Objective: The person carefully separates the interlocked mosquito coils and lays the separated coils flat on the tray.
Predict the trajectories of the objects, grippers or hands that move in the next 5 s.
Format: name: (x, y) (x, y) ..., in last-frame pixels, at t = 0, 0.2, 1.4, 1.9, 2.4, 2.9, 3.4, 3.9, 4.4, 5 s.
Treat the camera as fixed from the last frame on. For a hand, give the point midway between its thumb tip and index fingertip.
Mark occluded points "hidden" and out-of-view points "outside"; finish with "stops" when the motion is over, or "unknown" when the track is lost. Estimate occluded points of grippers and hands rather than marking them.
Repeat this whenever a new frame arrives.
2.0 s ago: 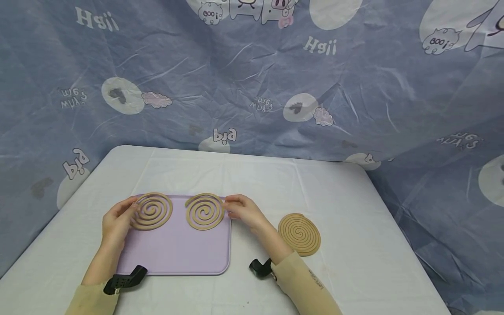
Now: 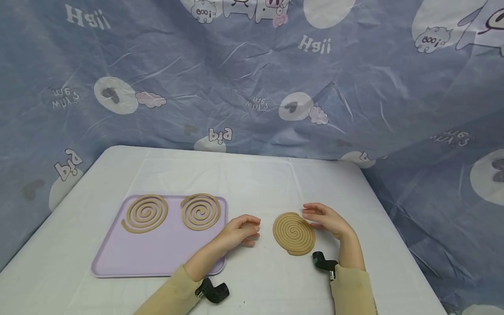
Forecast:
tan spiral mosquito coil: (294, 233) (294, 233) (291, 230) (272, 215) (253, 204) (251, 204) (251, 204) (252, 207) stops
tan spiral mosquito coil: (295, 233) (295, 233) (291, 230) (273, 215) (254, 204) (253, 204) (251, 204) (254, 207) stops
left hand: (265, 225) (273, 225) (281, 223) (262, 203) (247, 201) (252, 203) stops
right hand: (309, 211) (307, 212) (299, 208) (290, 202) (273, 202) (265, 203) (259, 205) stops

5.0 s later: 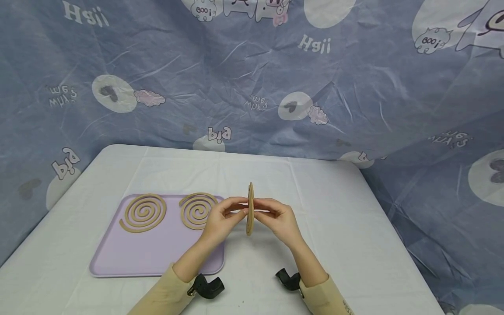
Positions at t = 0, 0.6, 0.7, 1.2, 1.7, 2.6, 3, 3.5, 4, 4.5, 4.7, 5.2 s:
tan spiral mosquito coil: (250, 208) (251, 210) (251, 211) (251, 212) (251, 210) (250, 208) (250, 210) (252, 215) stops
tan spiral mosquito coil: (251, 208) (251, 210) (252, 211) (252, 212) (252, 210) (251, 209) (251, 210) (252, 215) stops
left hand: (254, 205) (254, 208) (254, 209) (254, 209) (256, 207) (253, 207) (253, 208) (253, 212) (255, 214) stops
right hand: (258, 208) (258, 209) (258, 209) (260, 211) (260, 209) (259, 209) (258, 211) (259, 216) (257, 220) stops

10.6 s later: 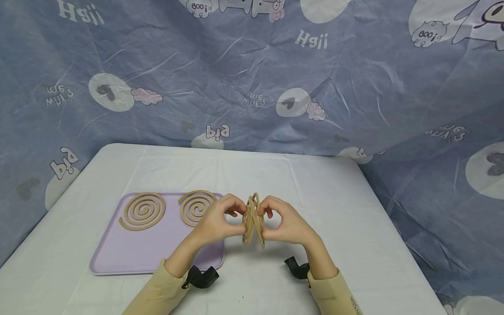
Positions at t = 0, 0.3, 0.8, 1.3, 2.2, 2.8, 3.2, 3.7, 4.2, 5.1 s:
tan spiral mosquito coil: (249, 220) (248, 220) (249, 220) (249, 220) (248, 220) (244, 220) (235, 226) (229, 226) (228, 225) (234, 208)
tan spiral mosquito coil: (258, 220) (259, 221) (257, 220) (257, 219) (255, 220) (258, 223) (260, 227) (265, 227) (268, 224) (271, 204)
left hand: (252, 220) (251, 220) (252, 220) (253, 220) (251, 220) (245, 218) (241, 219) (238, 211) (236, 206) (229, 188)
right hand: (266, 224) (267, 224) (265, 221) (262, 215) (262, 217) (262, 214) (263, 218) (267, 216) (272, 201) (287, 182)

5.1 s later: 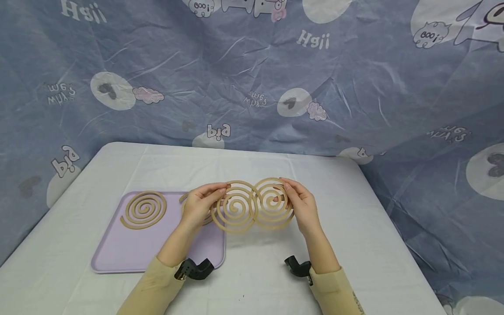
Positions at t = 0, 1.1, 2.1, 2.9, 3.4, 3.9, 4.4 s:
tan spiral mosquito coil: (235, 207) (232, 228) (225, 196) (159, 222) (132, 238) (134, 243) (135, 241)
tan spiral mosquito coil: (272, 204) (273, 226) (273, 199) (228, 224) (206, 236) (200, 239) (197, 242)
left hand: (231, 187) (239, 208) (221, 181) (158, 204) (133, 216) stops
right hand: (289, 182) (279, 203) (293, 184) (245, 204) (222, 213) (214, 217) (211, 222)

